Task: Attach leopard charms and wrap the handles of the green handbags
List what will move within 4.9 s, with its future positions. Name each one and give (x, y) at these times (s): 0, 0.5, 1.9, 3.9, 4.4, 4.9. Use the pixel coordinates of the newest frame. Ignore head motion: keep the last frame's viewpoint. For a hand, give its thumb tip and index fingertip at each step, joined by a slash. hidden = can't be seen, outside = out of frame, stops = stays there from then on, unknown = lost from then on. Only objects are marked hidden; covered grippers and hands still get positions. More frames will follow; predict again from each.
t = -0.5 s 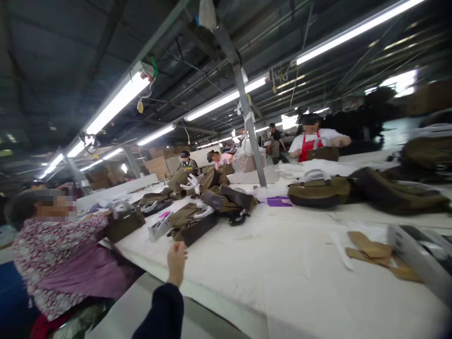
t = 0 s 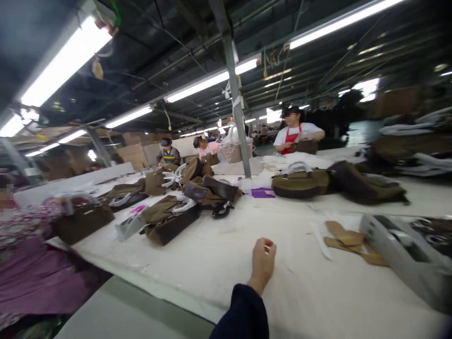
olive green handbag with white-wrapped handles: (300, 183) (300, 183) (290, 164) hidden (331, 323) (320, 324)
left hand: (272, 245)/(272, 246) (288, 243)/(290, 243) (309, 264)/(303, 247) unknown

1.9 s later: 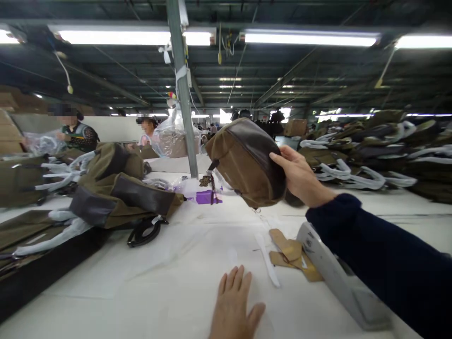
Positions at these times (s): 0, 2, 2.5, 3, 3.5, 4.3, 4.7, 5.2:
olive green handbag with white-wrapped handles: (247, 164) hidden outside outside outside outside outside outside
leopard charm with dark cords: hidden (244, 317) (244, 317) (244, 317) (254, 304) outside outside outside
right hand: (270, 150)/(272, 150) (364, 310)/(320, 273) outside outside outside outside unknown

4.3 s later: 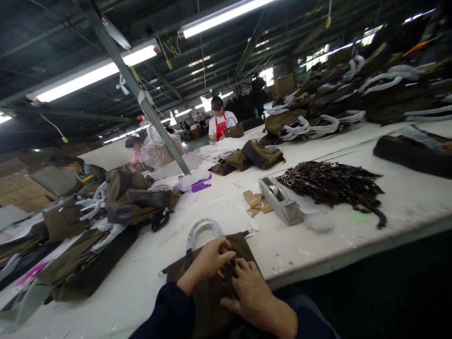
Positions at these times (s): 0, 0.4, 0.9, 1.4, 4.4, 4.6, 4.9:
olive green handbag with white-wrapped handles: (210, 287) (210, 288) (209, 290) (210, 292) hidden (218, 273) (206, 293)
leopard charm with dark cords: (230, 263) (214, 248) (205, 250) (217, 244) hidden (229, 261) (213, 267)
left hand: (231, 251)/(230, 249) (220, 246)/(216, 251) (208, 249)/(206, 250) (228, 248)/(221, 252) unknown
right hand: (222, 306)/(218, 273) (241, 288)/(236, 288) (220, 238)/(219, 241) (225, 234)/(232, 237) unknown

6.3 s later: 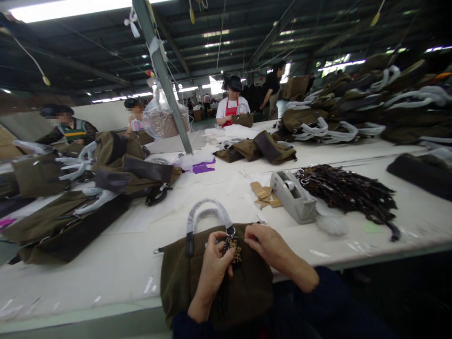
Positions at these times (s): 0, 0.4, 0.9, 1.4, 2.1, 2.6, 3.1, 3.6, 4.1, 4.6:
olive green handbag with white-wrapped handles: (215, 278) (216, 279) (215, 279) (216, 280) (214, 281) (236, 241) (220, 255) (218, 279) (217, 279) (219, 285)
leopard charm with dark cords: (232, 250) (233, 250) (234, 250) (232, 249) (232, 250) (233, 241) (235, 245) (237, 253) (235, 252) (240, 245)
left hand: (235, 246)/(226, 238) (235, 246)/(226, 238) (226, 238)/(229, 240) stops
right hand: (248, 240)/(250, 244) (246, 241)/(249, 245) (243, 241)/(244, 246) (241, 240)/(241, 244) (241, 240)/(240, 245) (237, 245)/(236, 242) (238, 241)/(237, 243) (241, 239)/(238, 242) (239, 239)/(235, 241) (243, 236)/(237, 232)

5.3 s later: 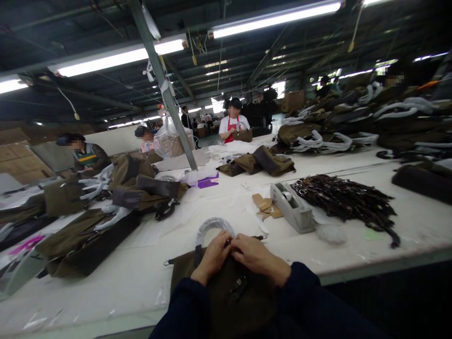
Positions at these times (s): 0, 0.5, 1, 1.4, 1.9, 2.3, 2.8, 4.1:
olive green handbag with white-wrapped handles: (224, 289) (223, 286) (218, 277) (221, 263) (223, 284) (222, 287) (221, 290) (220, 290)
leopard charm with dark cords: (234, 250) (233, 244) (240, 245) (245, 245) (240, 247) (240, 249) stops
right hand: (235, 252)/(235, 253) (240, 245)/(239, 244) (235, 244)/(233, 240) (251, 245)/(253, 250) (243, 243)/(244, 247) (245, 241)/(242, 242) (248, 244)/(248, 244) (242, 246)/(242, 247)

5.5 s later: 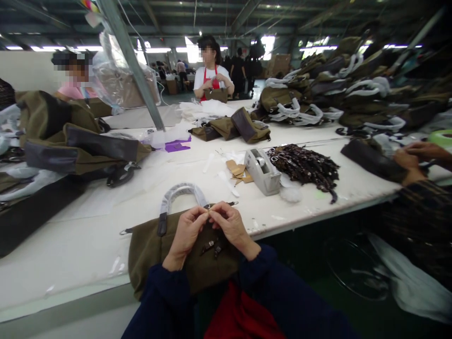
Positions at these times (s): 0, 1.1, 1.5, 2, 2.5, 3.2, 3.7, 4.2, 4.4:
olive green handbag with white-wrapped handles: (184, 256) (190, 253) (193, 253) (191, 254) (191, 255) (180, 260) stops
leopard charm with dark cords: (209, 215) (212, 215) (210, 222) (208, 225) (208, 228) (196, 236) (191, 234) (190, 237) (194, 233)
left hand: (209, 214)/(209, 218) (212, 218)/(210, 223) (211, 222)/(213, 226) (207, 219)/(204, 233) (205, 214)/(198, 218) (195, 236)/(194, 243) (194, 239)/(192, 243) stops
right hand: (211, 212)/(210, 214) (222, 232)/(217, 222) (214, 238)/(212, 224) (215, 229)/(208, 224) (214, 234)/(209, 233) (202, 232)/(199, 236) (204, 233)/(197, 232) (198, 231)/(197, 233) (204, 215)/(208, 211)

